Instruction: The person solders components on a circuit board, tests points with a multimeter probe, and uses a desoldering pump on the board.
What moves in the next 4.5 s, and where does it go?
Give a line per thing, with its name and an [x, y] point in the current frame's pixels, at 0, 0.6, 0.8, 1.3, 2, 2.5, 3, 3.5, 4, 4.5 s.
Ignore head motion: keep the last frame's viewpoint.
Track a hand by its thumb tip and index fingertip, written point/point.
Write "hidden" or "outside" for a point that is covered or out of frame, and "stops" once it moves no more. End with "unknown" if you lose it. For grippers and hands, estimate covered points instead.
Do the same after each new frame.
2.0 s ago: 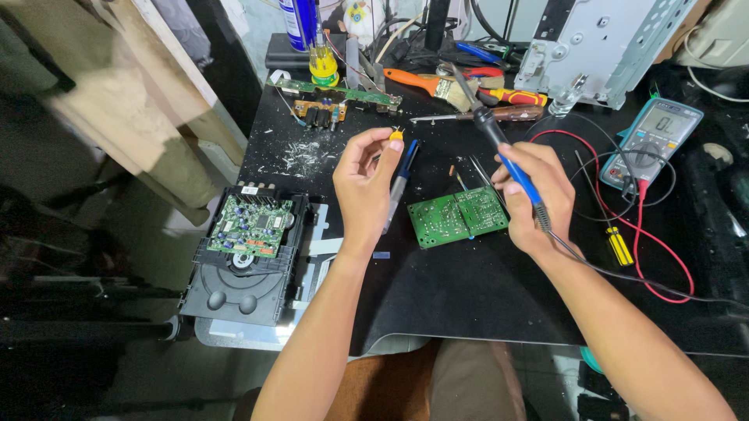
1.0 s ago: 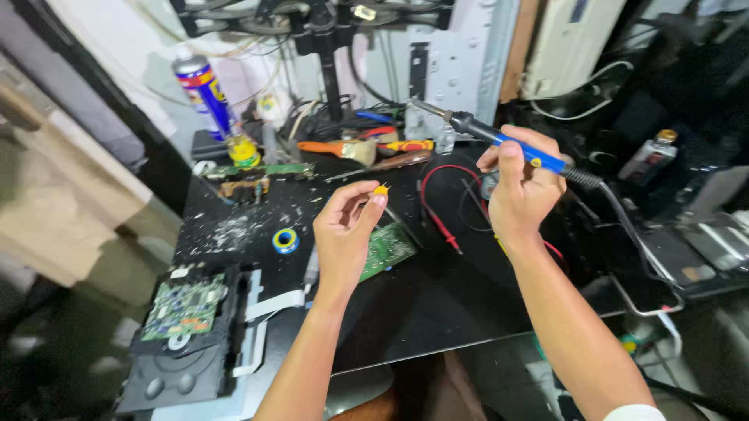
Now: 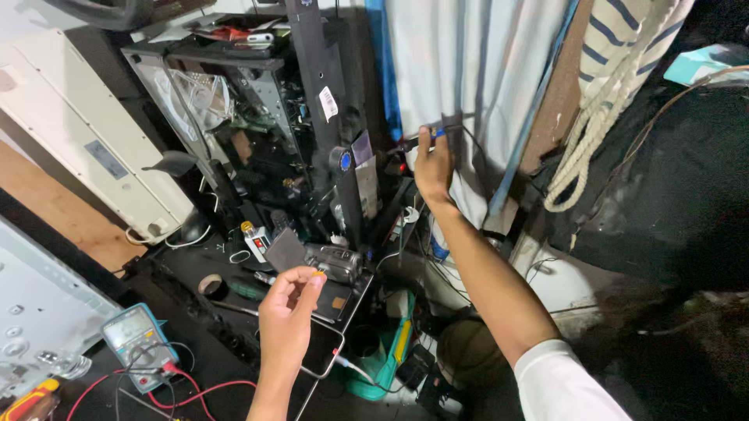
blue soldering iron: [426, 136] [383, 170] [377, 171] hidden hidden hidden hidden hidden hidden hidden
small yellow capacitor: [320, 274] [312, 295] [310, 291] [363, 209] [405, 196] [419, 177] [414, 184] [409, 190] stops
left hand: [317, 279]/[318, 273] [310, 301]/[311, 293] [309, 298]/[308, 291] [360, 220]/[357, 212] [401, 202]/[396, 193] [414, 183]/[406, 171] [431, 259]/[421, 206] [409, 203]/[404, 186] [405, 198]/[403, 195] [409, 198]/[406, 193]
right hand: [423, 129]/[427, 130] [375, 174]/[382, 165] [370, 187]/[377, 182] [432, 153]/[428, 149] [422, 181]/[415, 185] [425, 181]/[422, 176] [462, 173]/[467, 167] [416, 192]/[413, 189] [479, 166]/[480, 157] [561, 136]/[574, 117]

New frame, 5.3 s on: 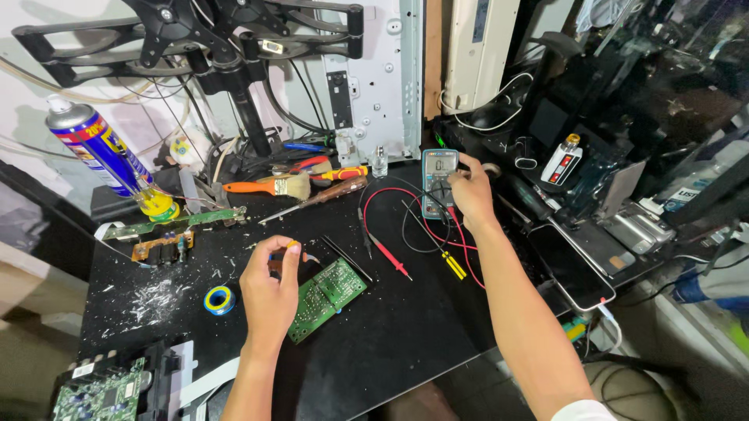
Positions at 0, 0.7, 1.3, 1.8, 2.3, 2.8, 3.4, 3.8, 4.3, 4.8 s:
small yellow capacitor: [293, 244] [287, 250] [286, 243] [294, 245] [308, 251] [312, 252] [303, 254] [298, 254] [287, 248] [286, 248]
red multimeter probe: [389, 256] [373, 242] [363, 232] [355, 223] [320, 245] [321, 243] [318, 243] [318, 248] [308, 243] [306, 245]
black multimeter probe: [366, 239] [366, 239] [356, 238] [352, 205] [319, 222] [314, 221] [312, 218] [322, 219] stops
left hand: [296, 247]/[292, 243] [290, 253]/[285, 248] [289, 249]/[286, 237] [296, 249]/[296, 240] [309, 254]/[308, 246] [313, 257]/[312, 251] [304, 258]/[305, 250] [297, 255]/[300, 249] [288, 253]/[287, 246] [285, 254]/[286, 242]
right hand: [450, 179]/[455, 157] [372, 250]/[368, 235] [352, 234]/[365, 223] [358, 193]/[359, 182] [325, 212]/[326, 193] [322, 222]/[323, 208] [329, 217]/[330, 218] [323, 227]/[311, 224] [332, 217]/[320, 210] [330, 219]/[318, 213]

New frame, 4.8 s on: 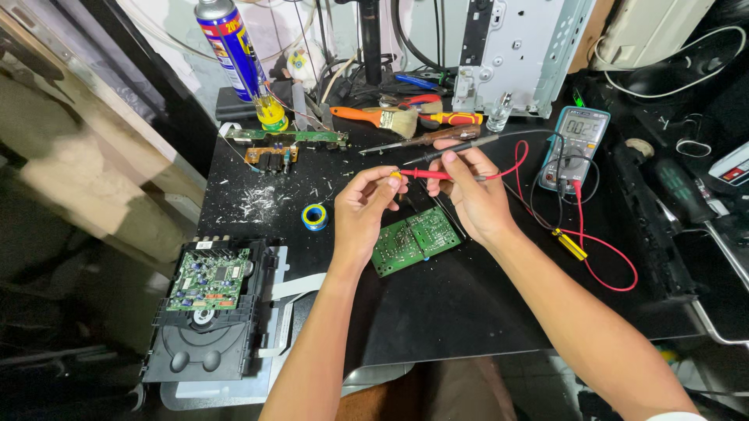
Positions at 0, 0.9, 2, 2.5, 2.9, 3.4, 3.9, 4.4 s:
left hand: [395, 182]/[396, 169] [394, 183]/[399, 175] [395, 187]/[401, 179] [397, 189]/[403, 181] stops

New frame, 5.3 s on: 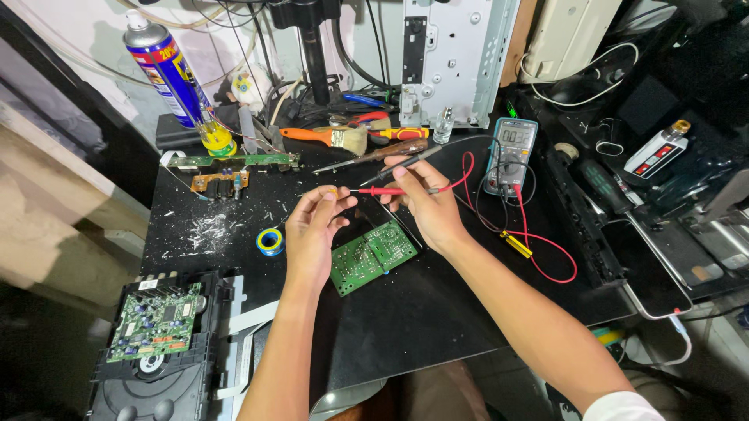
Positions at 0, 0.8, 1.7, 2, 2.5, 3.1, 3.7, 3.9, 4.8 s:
small yellow capacitor: [331, 193] [345, 195] [349, 196] stops
black multimeter probe: [400, 165] [401, 169] [386, 174] stops
left hand: [329, 195]/[335, 190] [341, 197]/[349, 192] [344, 202]/[349, 188] [344, 202]/[350, 190] stops
right hand: [400, 171]/[387, 163] [395, 175]/[388, 161] [395, 178]/[378, 167] [394, 178]/[379, 169] [394, 179]/[381, 174] stops

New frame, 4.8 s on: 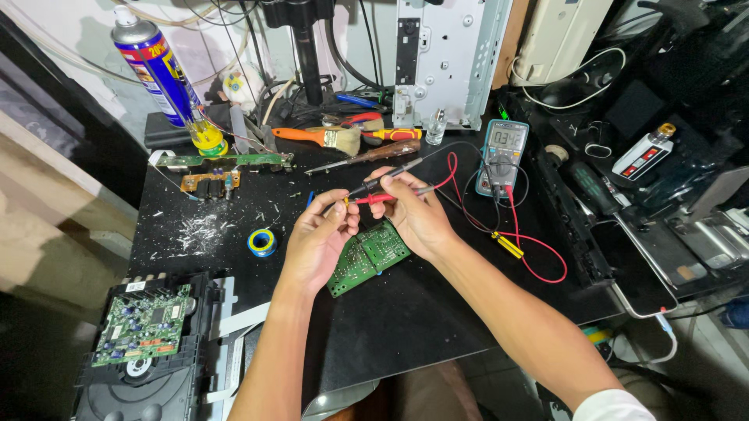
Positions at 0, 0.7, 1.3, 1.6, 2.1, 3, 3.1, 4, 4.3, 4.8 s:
small yellow capacitor: [345, 202] [346, 201] [335, 196] [339, 197] [347, 200] [359, 204] stops
red multimeter probe: [382, 198] [381, 198] [421, 201] [444, 231] hidden hidden hidden hidden hidden [433, 244]
black multimeter probe: [385, 178] [384, 176] [425, 168] [421, 187] hidden hidden hidden hidden hidden hidden
left hand: [340, 207]/[347, 195] [341, 207]/[347, 194] [328, 201]/[327, 192] [329, 202]/[327, 185] [341, 201]/[341, 194] [349, 208]/[345, 193] [353, 210]/[348, 195] stops
right hand: [388, 180]/[376, 177] [387, 179]/[375, 176] [424, 166]/[414, 165] [412, 192]/[432, 203] [383, 198]/[383, 176] [364, 211]/[365, 199] stops

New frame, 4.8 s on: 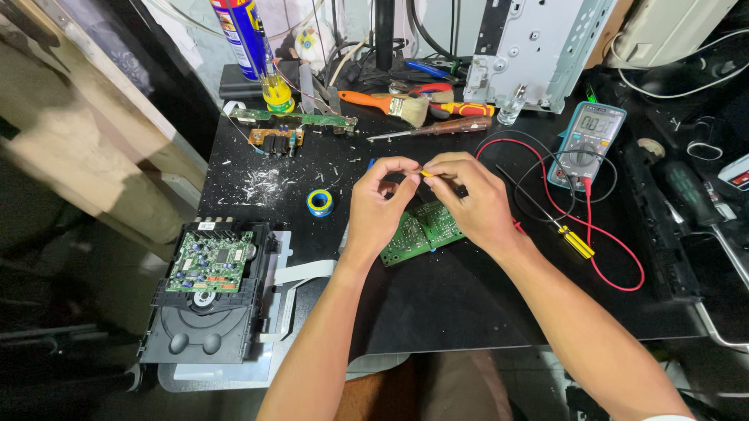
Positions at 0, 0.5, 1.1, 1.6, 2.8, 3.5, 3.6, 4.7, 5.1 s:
small yellow capacitor: [426, 173] [425, 175] [462, 147] [455, 150] [411, 190] [410, 192] [410, 192] hidden hidden
green and brown circuit board: [421, 233] [421, 233] [427, 229] [404, 175] [390, 170] [392, 168] [393, 167] [389, 163] [410, 149]
left hand: [417, 177]/[416, 167] [417, 174]/[416, 164] [431, 261]/[430, 201] [374, 155]/[422, 158] [360, 154]/[408, 151] [366, 156]/[407, 149] [368, 156]/[405, 149] [396, 166]/[378, 139] [394, 164]/[382, 135]
right hand: [428, 181]/[432, 169] [427, 182]/[433, 173] [461, 155]/[462, 140] [458, 158]/[464, 142] [418, 195]/[420, 184] [417, 199]/[418, 188] [418, 198]/[418, 187] [416, 197]/[417, 163] [437, 174]/[428, 155]

